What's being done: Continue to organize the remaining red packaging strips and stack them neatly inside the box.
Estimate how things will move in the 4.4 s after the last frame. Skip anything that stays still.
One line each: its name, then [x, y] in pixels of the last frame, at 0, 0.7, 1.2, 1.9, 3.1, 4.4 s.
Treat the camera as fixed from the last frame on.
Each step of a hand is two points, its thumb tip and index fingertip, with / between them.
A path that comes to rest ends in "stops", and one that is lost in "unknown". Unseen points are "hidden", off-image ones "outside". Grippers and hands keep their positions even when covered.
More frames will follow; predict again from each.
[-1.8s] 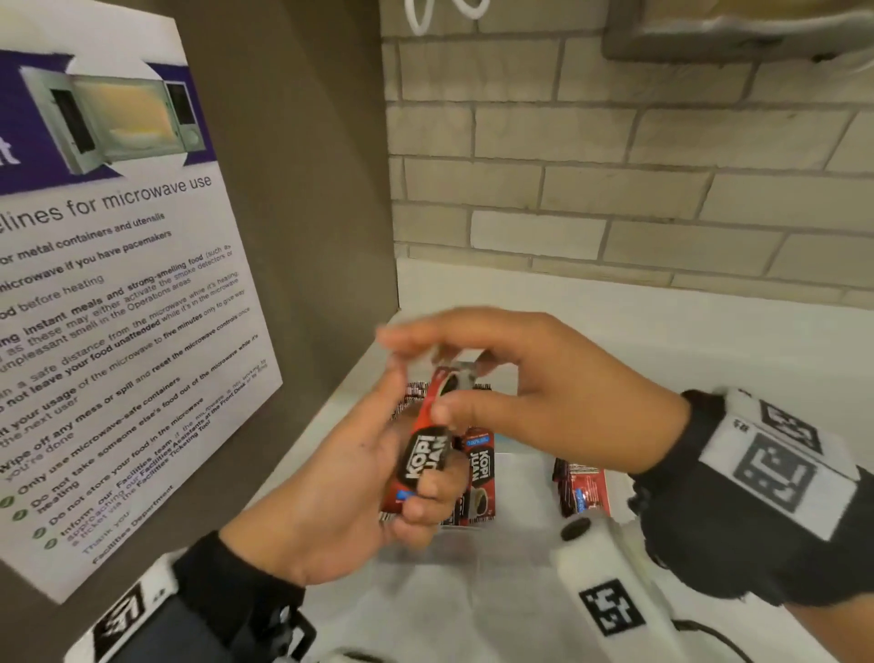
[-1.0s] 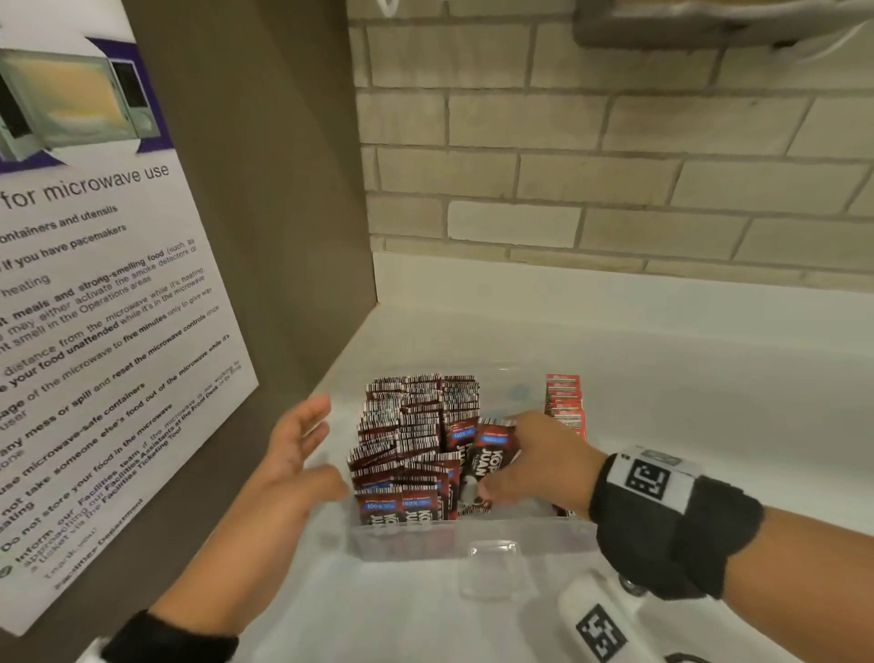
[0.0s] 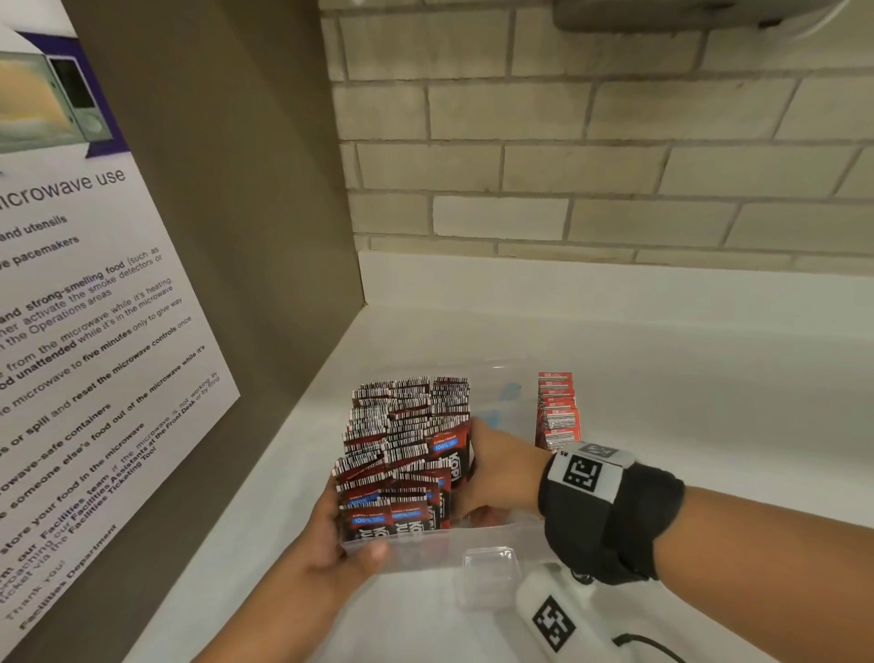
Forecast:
bunch of red coffee sachets: [556, 405] [556, 405] [565, 419] [563, 422] [562, 435] [477, 377]
left hand: [401, 570]/[381, 476] [272, 470]/[261, 380] [568, 449]/[546, 395] [560, 460]/[553, 404] [544, 484]/[553, 420] [494, 377]/[508, 347]
right hand: [431, 520]/[437, 443] [547, 394]/[536, 361] [576, 454]/[549, 385] [567, 462]/[556, 406] [577, 468]/[552, 452] [548, 326]/[567, 339]

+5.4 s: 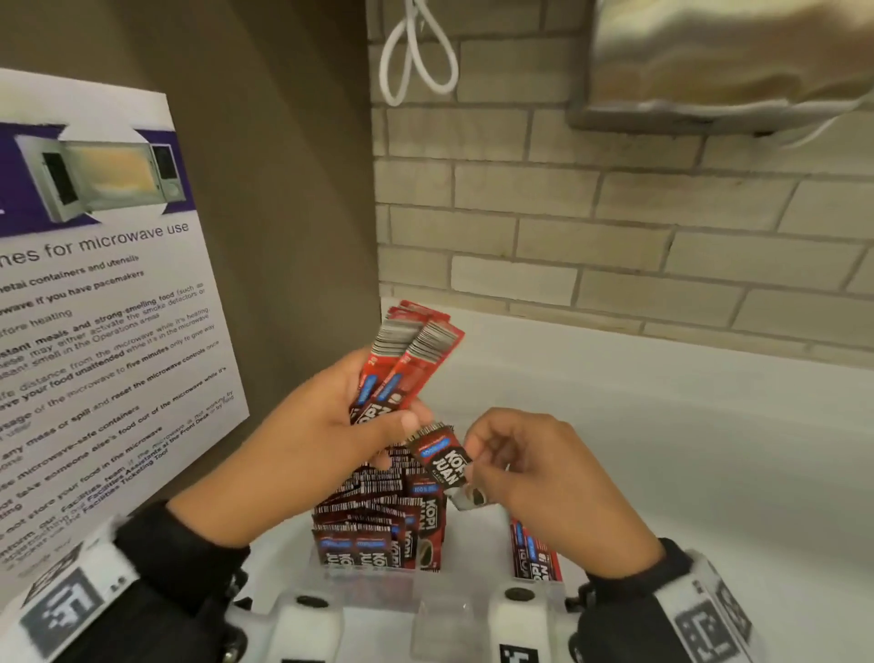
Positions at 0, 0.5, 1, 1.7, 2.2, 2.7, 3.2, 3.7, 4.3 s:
bunch of red coffee sachets: [397, 372] [284, 357] [335, 382] [411, 412] [426, 420] [431, 366] [326, 362] [385, 395] [400, 430]
red and black coffee sachet: [447, 465] [426, 518] [429, 529] [429, 529] [429, 529] [429, 529] hidden hidden hidden
red and black coffee sachet: hidden hidden hidden [469, 393] [460, 451] [452, 464] [429, 526] stops
left hand: [420, 412]/[427, 373] [327, 374]/[320, 354] [351, 397]/[372, 367] [434, 432]/[453, 396] [425, 455]/[449, 437] [445, 397]/[447, 369] [335, 381]/[349, 367] [404, 431]/[417, 391] [415, 418]/[449, 424]
right hand: [468, 469]/[461, 470] [449, 519]/[444, 519] [450, 509]/[465, 516] [448, 432]/[458, 383] [487, 413]/[480, 351] [457, 460]/[460, 449] [443, 529]/[449, 534] [456, 427]/[468, 425] [492, 411]/[482, 416]

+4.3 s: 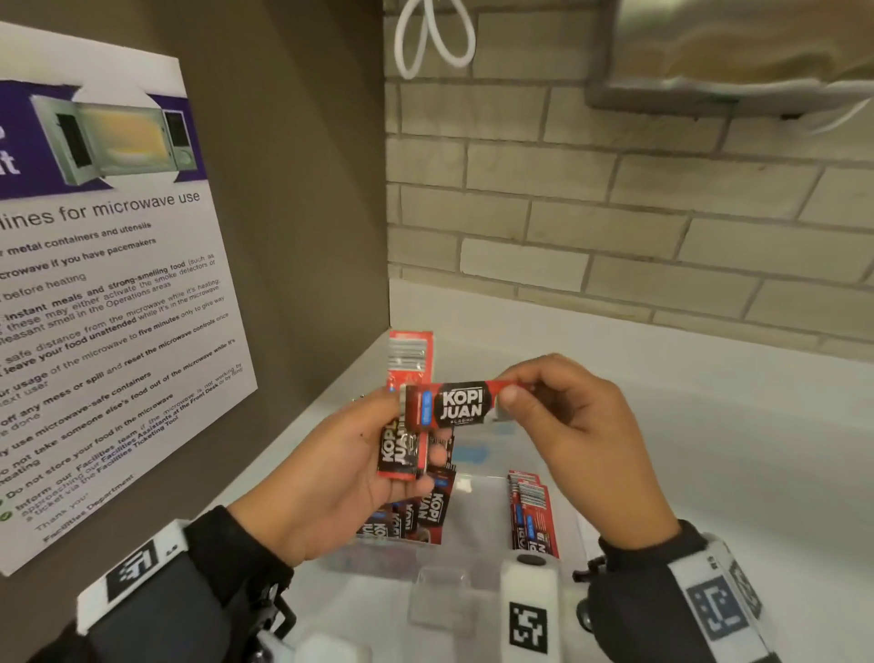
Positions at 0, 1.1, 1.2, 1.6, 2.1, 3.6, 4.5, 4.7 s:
bunch of red coffee sachets: [406, 403] [341, 362] [352, 363] [389, 386] [423, 475] hidden hidden hidden
red and black coffee sachet: [459, 403] [436, 501] [431, 505] [429, 505] hidden hidden hidden hidden
red and black coffee sachet: hidden hidden hidden hidden hidden [355, 348] [444, 416] [461, 434]
left hand: [421, 392]/[454, 400] [342, 361]/[370, 354] [356, 365]/[379, 354] [394, 394]/[415, 377] [453, 428]/[452, 478] [363, 365]/[380, 349] [442, 405]/[441, 405] [424, 400]/[433, 363]
right hand: [497, 388]/[487, 393] [452, 505]/[454, 497] [440, 515]/[449, 508] [474, 407]/[477, 402] [461, 404]/[447, 402] [431, 511]/[456, 511] [452, 427]/[451, 424] [465, 438]/[478, 437]

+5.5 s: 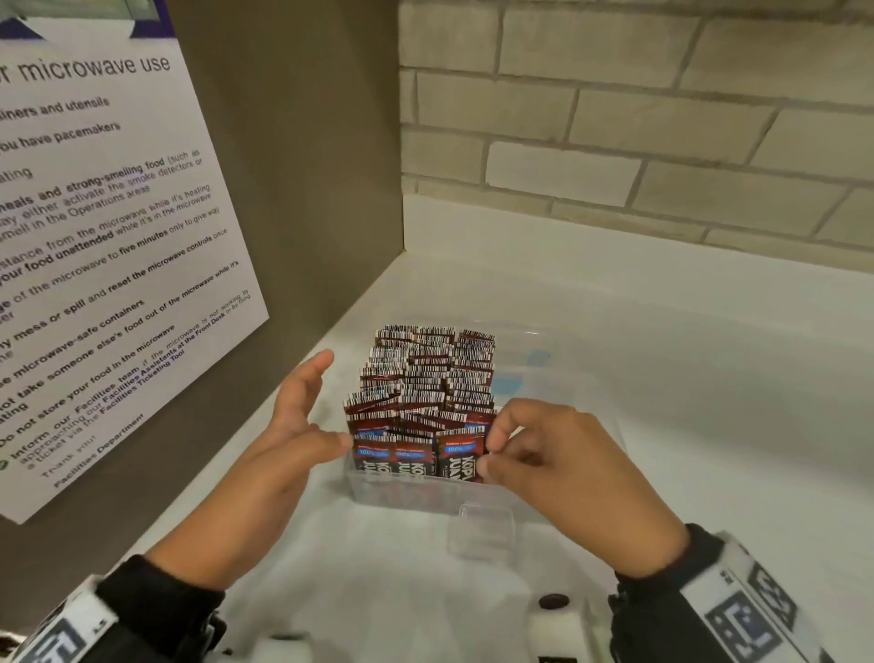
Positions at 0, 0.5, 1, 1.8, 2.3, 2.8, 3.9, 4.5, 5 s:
small bunch of red coffee sachets: [582, 467] [582, 467] [582, 467] [594, 466] [586, 473] [592, 440] [481, 324] [489, 308] [461, 243]
red and black coffee sachet: hidden hidden hidden hidden hidden hidden [564, 285] [512, 375] [513, 324]
left hand: [338, 453]/[336, 344] [324, 384]/[322, 304] [638, 460]/[645, 419] [614, 454]/[625, 450] [587, 455]/[611, 455] [603, 420]/[586, 360] [516, 331]/[523, 287] [505, 337]/[547, 321] [487, 263]/[484, 241]
right hand: [473, 456]/[491, 456] [628, 356]/[623, 366] [632, 426]/[620, 389] [617, 446]/[605, 405] [616, 447]/[609, 407] [626, 425]/[631, 395] [554, 345]/[581, 326] [530, 338]/[536, 282] [555, 340]/[565, 327]

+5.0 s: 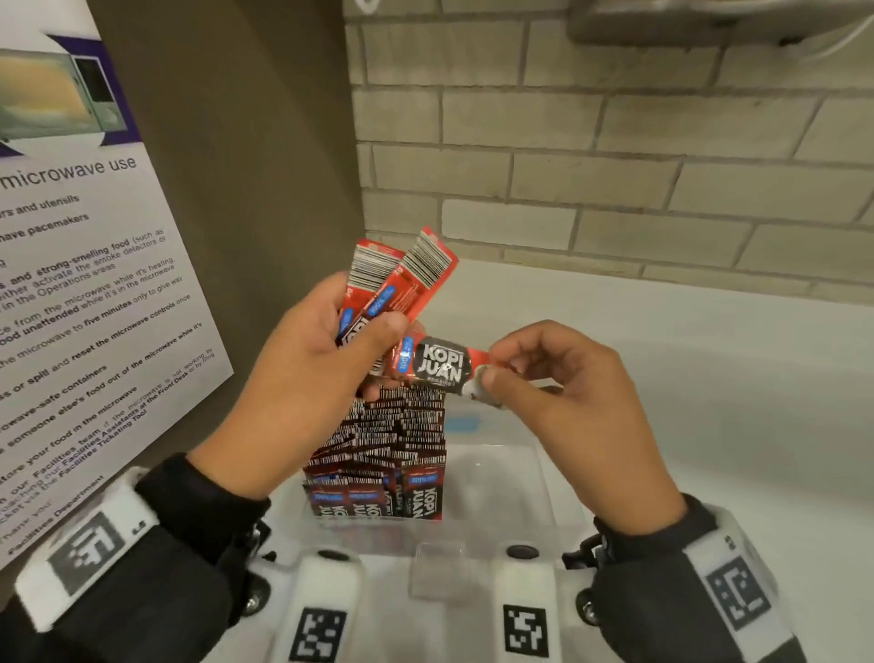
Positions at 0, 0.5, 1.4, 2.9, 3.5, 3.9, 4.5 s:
small bunch of red coffee sachets: [389, 298] [319, 292] [288, 365] hidden hidden hidden hidden
red and black coffee sachet: [441, 365] [465, 463] [412, 500] [407, 501] [407, 501] [407, 501] hidden
red and black coffee sachet: hidden hidden hidden [444, 386] [420, 464] [409, 464] hidden
red and black coffee sachet: hidden hidden hidden [317, 343] [288, 370] [322, 377] [357, 454]
left hand: [413, 314]/[409, 295] [330, 286]/[339, 273] [286, 369]/[316, 348] [347, 350]/[354, 327] [292, 357]/[318, 336] [330, 371]/[351, 350] [396, 436]/[424, 432]
right hand: [481, 377]/[485, 365] [474, 468]/[489, 467] [422, 504]/[430, 511] [454, 391]/[455, 390] [432, 491]/[431, 483] [434, 487]/[426, 502] [408, 387]/[364, 365]

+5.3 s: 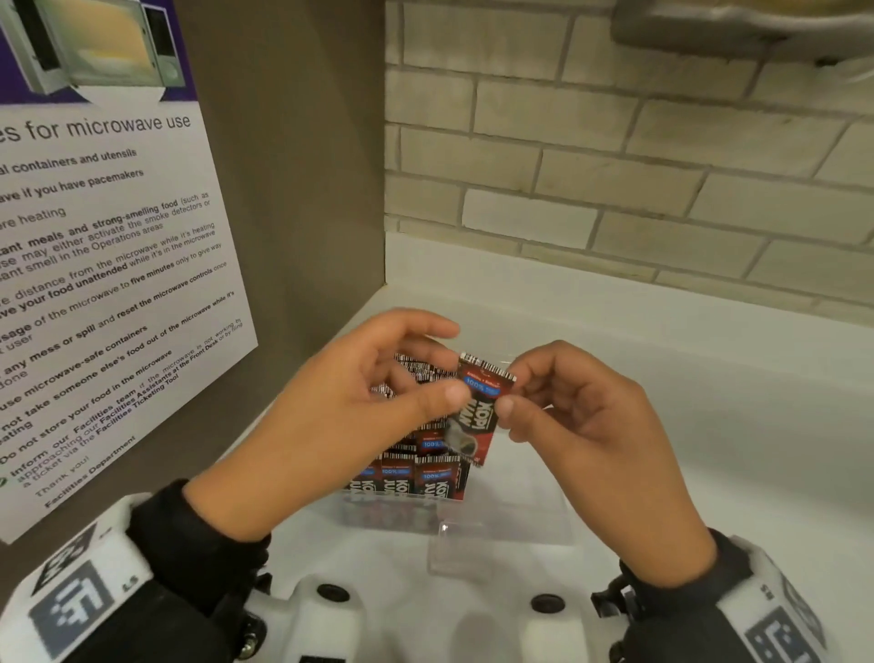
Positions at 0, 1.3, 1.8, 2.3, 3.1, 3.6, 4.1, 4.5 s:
red and black coffee sachet: [477, 407] [446, 451] [442, 448] hidden hidden hidden hidden hidden
block of upright coffee sachets: [411, 458] [411, 458] [411, 458] [411, 458] [408, 419] [408, 419] [407, 420] [406, 411]
left hand: [468, 391]/[467, 340] [393, 432]/[402, 427] [422, 414]/[421, 430] [431, 412]/[450, 404] [314, 344]/[367, 346] [316, 332]/[366, 336] [315, 326]/[365, 334] [314, 318]/[367, 325]
right hand: [492, 405]/[499, 402] [469, 459]/[456, 458] [460, 464]/[448, 459] [482, 431]/[491, 415] [489, 352]/[417, 389] [485, 360]/[403, 379] stops

